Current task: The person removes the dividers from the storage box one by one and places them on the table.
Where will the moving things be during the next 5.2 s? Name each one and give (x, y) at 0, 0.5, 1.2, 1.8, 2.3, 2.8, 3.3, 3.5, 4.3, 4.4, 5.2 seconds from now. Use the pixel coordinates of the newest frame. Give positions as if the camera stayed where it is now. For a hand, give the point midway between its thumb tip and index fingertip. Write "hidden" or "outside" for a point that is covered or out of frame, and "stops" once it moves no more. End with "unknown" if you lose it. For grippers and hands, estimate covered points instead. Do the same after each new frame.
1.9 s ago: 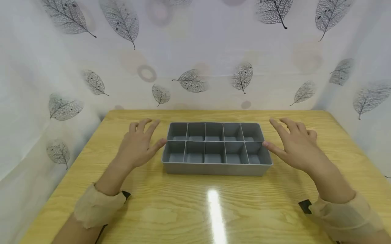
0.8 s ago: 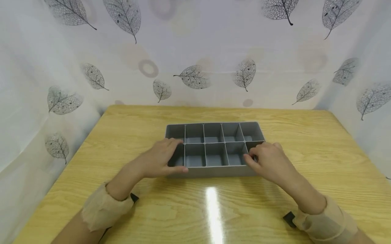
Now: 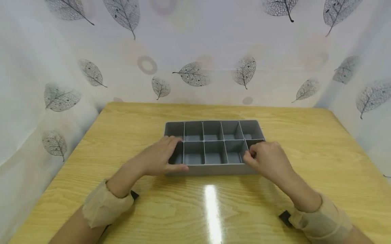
gray plastic divider: (247, 150) (247, 150) (247, 147) (248, 144) (251, 140) (257, 135) (271, 121) (276, 117) (270, 114) (269, 114) (266, 115)
right hand: (254, 159) (256, 158) (258, 155) (258, 151) (260, 145) (271, 137) (286, 122) (290, 120) (282, 116) (282, 116) (277, 115)

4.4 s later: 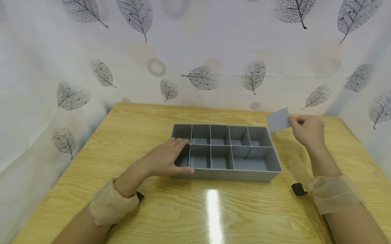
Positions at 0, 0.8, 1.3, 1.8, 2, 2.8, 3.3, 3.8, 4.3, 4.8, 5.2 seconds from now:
gray plastic divider: (279, 120) (274, 121) (271, 122) (270, 123) stops
right hand: (291, 122) (286, 122) (282, 125) (281, 125) (282, 125) (283, 122) (279, 117) (264, 123) (251, 137) stops

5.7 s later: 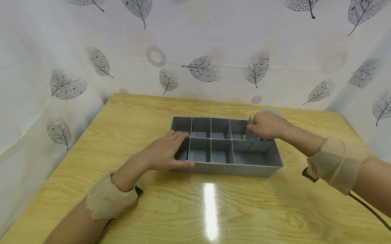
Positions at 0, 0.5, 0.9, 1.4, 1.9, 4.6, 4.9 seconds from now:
gray plastic divider: (250, 128) (252, 126) (253, 122) (258, 115) (269, 105) (290, 117) (290, 117)
right hand: (254, 131) (257, 128) (257, 122) (262, 115) (272, 104) (298, 118) (299, 116)

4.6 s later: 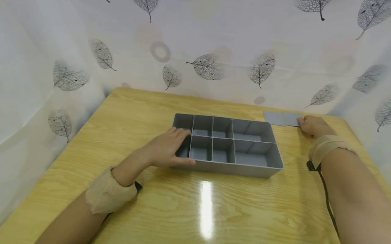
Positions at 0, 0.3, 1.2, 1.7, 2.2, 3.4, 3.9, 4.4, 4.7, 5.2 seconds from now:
gray plastic divider: (232, 128) (232, 128) (232, 128) (232, 128) (232, 128) (233, 128) (233, 127) (234, 123) (235, 119) (247, 91)
right hand: (300, 120) (302, 119) (303, 118) (303, 119) (290, 97) (235, 134) (236, 133) (235, 127) (237, 121) (255, 93)

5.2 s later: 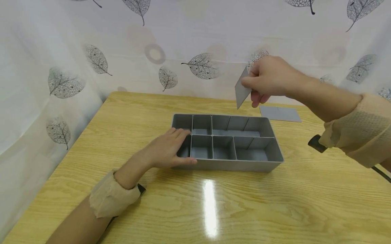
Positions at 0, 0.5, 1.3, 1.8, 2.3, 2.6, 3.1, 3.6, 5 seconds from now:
gray plastic divider: (243, 87) (274, 85) (281, 127) (281, 128) (280, 128) (278, 127) stops
right hand: (251, 89) (283, 92) (288, 131) (286, 132) (287, 132) (287, 133) (286, 132) (291, 126) (247, 129)

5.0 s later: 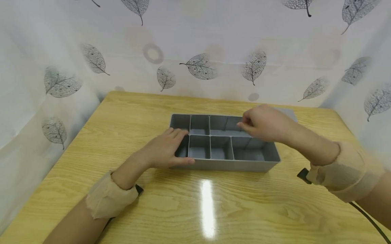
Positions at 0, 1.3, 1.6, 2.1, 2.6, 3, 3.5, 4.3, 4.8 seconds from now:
gray plastic divider: (232, 148) (233, 142) (233, 135) (249, 115) (287, 103) (293, 101) (295, 119) (293, 128) (292, 128)
right hand: (244, 129) (241, 145) (243, 138) (258, 122) (295, 114) (302, 112) (303, 124) (304, 130) (302, 129)

